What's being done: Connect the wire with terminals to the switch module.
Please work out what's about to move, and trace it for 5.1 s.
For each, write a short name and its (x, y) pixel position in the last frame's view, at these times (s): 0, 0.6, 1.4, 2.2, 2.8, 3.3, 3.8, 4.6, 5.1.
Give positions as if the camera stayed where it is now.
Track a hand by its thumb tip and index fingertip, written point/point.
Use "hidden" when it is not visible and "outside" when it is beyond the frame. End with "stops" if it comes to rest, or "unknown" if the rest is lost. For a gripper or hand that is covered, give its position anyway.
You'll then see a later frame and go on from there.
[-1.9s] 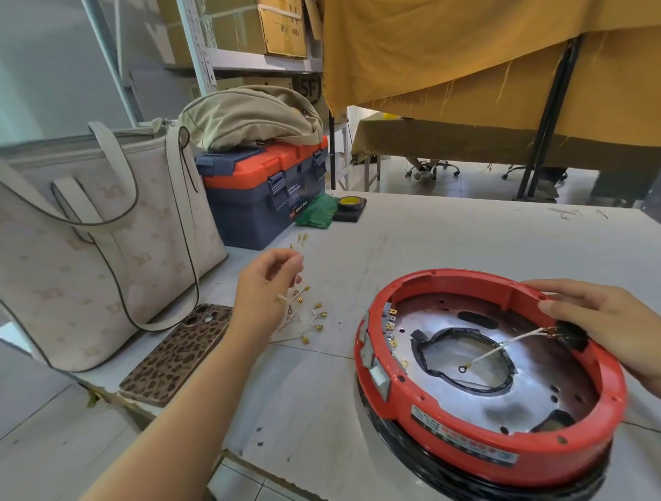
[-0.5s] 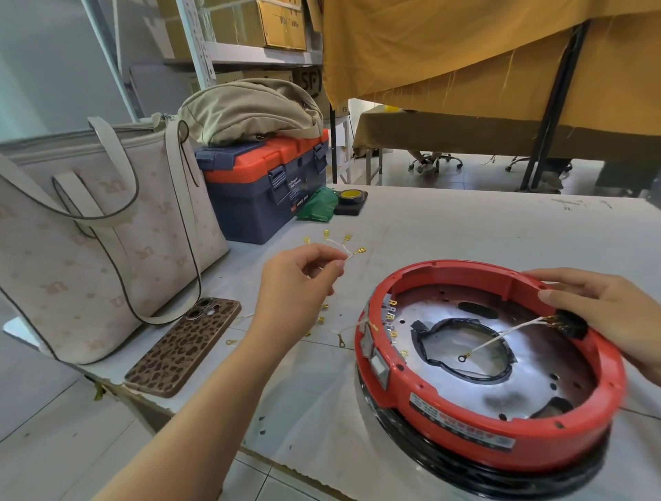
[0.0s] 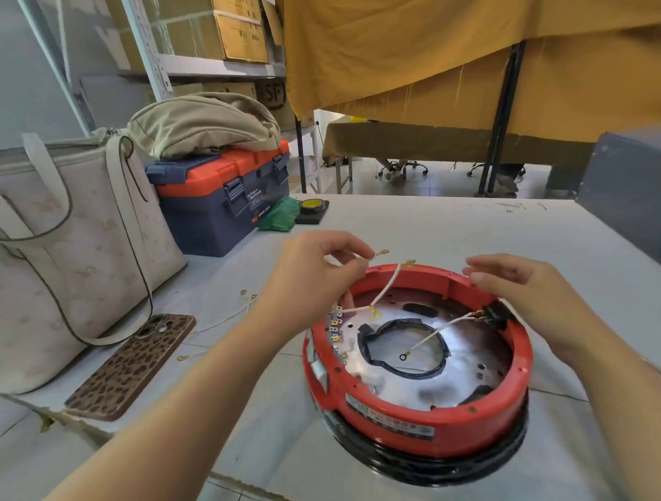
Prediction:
round red and black cooker base: (416, 364) (416, 364) (416, 364) (415, 369) (399, 365) stops
white branched wire with brass terminals: (356, 307) (413, 322) (399, 356) (399, 368) (402, 367) (412, 375) stops
left hand: (359, 258)/(374, 259) (402, 286)/(422, 294) (411, 284)/(418, 291) (457, 303)/(457, 310) (471, 314)/(479, 322) stops
right hand: (469, 276)/(462, 260) (472, 292)/(459, 271) (456, 291)/(456, 289) (469, 268)/(465, 274) (464, 293)/(447, 284) (465, 291)/(446, 283) (467, 293)/(447, 282) (466, 291)/(447, 282) (466, 279)/(447, 282)

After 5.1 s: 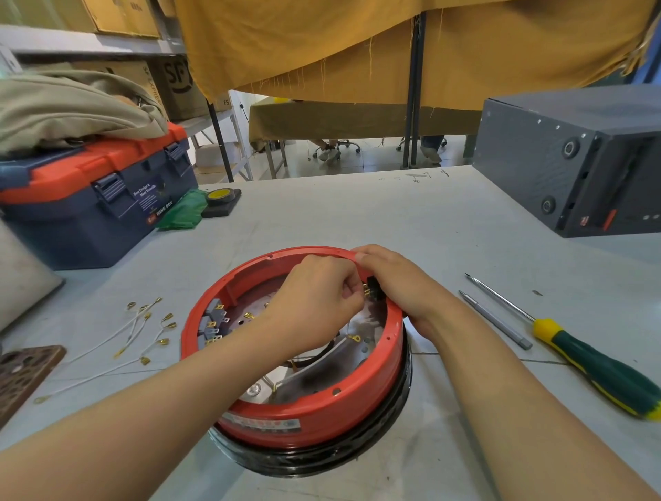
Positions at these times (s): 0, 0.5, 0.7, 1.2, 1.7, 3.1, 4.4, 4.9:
round red and black cooker base: (295, 355) (296, 356) (296, 355) (297, 355) (299, 357) (348, 373) (311, 368) (304, 378)
white branched wire with brass terminals: (307, 364) (309, 364) (309, 364) (308, 363) (303, 363) (310, 356) (305, 332) (302, 341)
left hand: (357, 289)/(360, 299) (360, 290)/(362, 298) (357, 296)/(360, 298) (355, 288)/(358, 296) (313, 282)/(316, 280) (305, 280)/(311, 262) (277, 290)/(287, 287) (304, 296)/(316, 292)
right hand: (357, 256)/(341, 262) (356, 246)/(350, 269) (357, 248)/(341, 260) (355, 261)/(338, 258) (359, 263)/(338, 243) (344, 255)/(336, 260) (326, 264)/(317, 242) (327, 269)/(346, 258)

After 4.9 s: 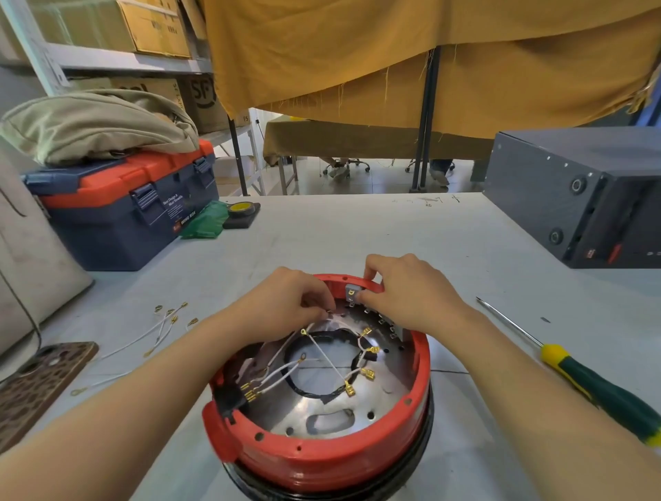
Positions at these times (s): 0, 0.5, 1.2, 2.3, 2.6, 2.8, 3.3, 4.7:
white branched wire with brass terminals: (322, 351) (335, 374) (342, 376) (332, 360) (335, 347) (328, 353) (338, 352) (348, 349)
left hand: (326, 309)/(337, 306) (382, 342)/(376, 342) (377, 340)/(372, 341) (352, 325)/(362, 322) (356, 314)/(363, 324) (361, 316)/(366, 326) (368, 316)/(367, 325) (378, 317)/(369, 333)
right hand: (349, 285)/(366, 275) (362, 291)/(373, 285) (379, 299)/(391, 306) (356, 282)/(349, 285) (364, 281)/(357, 287) stops

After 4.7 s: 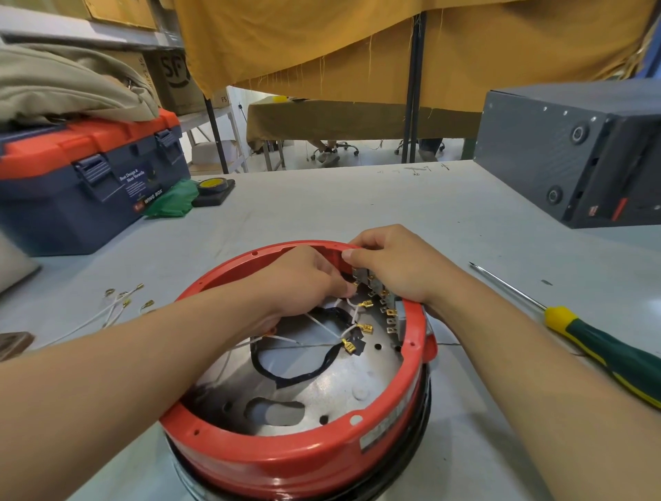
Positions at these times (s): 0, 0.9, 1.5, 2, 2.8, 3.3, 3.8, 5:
white branched wire with brass terminals: (322, 324) (324, 325) (327, 322) (333, 323) (339, 328) (340, 327) (340, 329) (333, 325)
left hand: (357, 286)/(346, 303) (342, 291)/(353, 293) (342, 281)/(347, 289) (343, 280)/(348, 288) (375, 306)/(363, 306) (360, 297)/(353, 303) (361, 297)/(351, 305) (357, 292)/(367, 297)
right hand: (340, 249)/(335, 254) (339, 248)/(348, 255) (339, 249)/(355, 255) (340, 248)/(354, 255) (348, 250)/(353, 253) (350, 249)/(351, 253) (349, 248)/(352, 252) (350, 246)/(377, 259)

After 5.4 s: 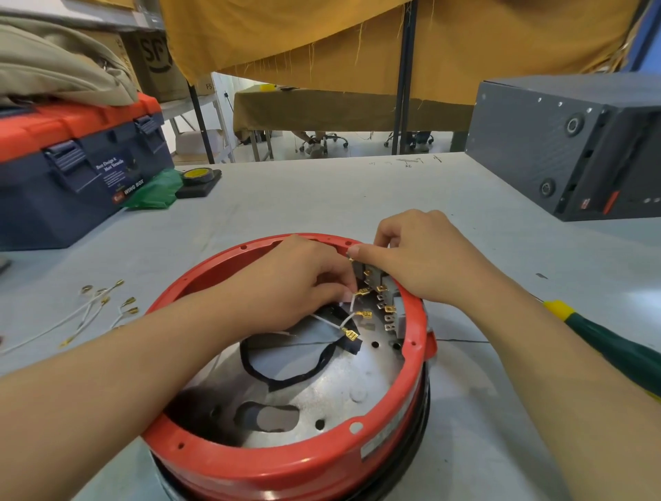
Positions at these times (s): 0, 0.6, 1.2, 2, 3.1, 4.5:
white branched wire with brass terminals: (328, 322) (340, 325) (339, 327) (356, 328) (359, 325) (345, 330)
left hand: (355, 289)/(358, 296) (358, 288)/(359, 292) (360, 286)/(366, 291) (376, 312)/(375, 313) (367, 303)/(363, 311) (365, 300)/(371, 307)
right hand: (342, 240)/(374, 260) (344, 239)/(373, 259) (345, 240)/(373, 259) (342, 241)/(379, 267) (357, 253)/(383, 277) (354, 251)/(391, 275)

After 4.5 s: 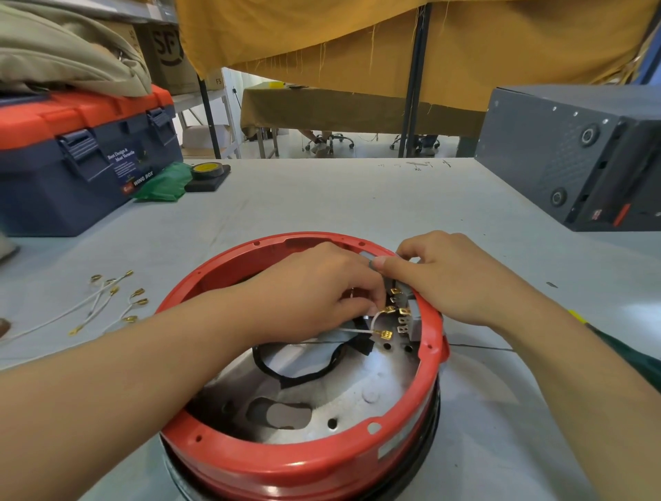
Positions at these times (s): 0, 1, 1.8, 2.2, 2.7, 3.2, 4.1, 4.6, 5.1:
white branched wire with brass terminals: (356, 331) (365, 331) (373, 325) (376, 326) (382, 331) (383, 331) (359, 335) stops
left hand: (377, 302)/(383, 308) (381, 302)/(381, 308) (400, 339)/(390, 335) (394, 334)/(385, 336) (397, 331)/(382, 337) (394, 330)/(390, 336) (383, 320)/(388, 327) (387, 319)/(386, 324) (387, 318)/(388, 320)

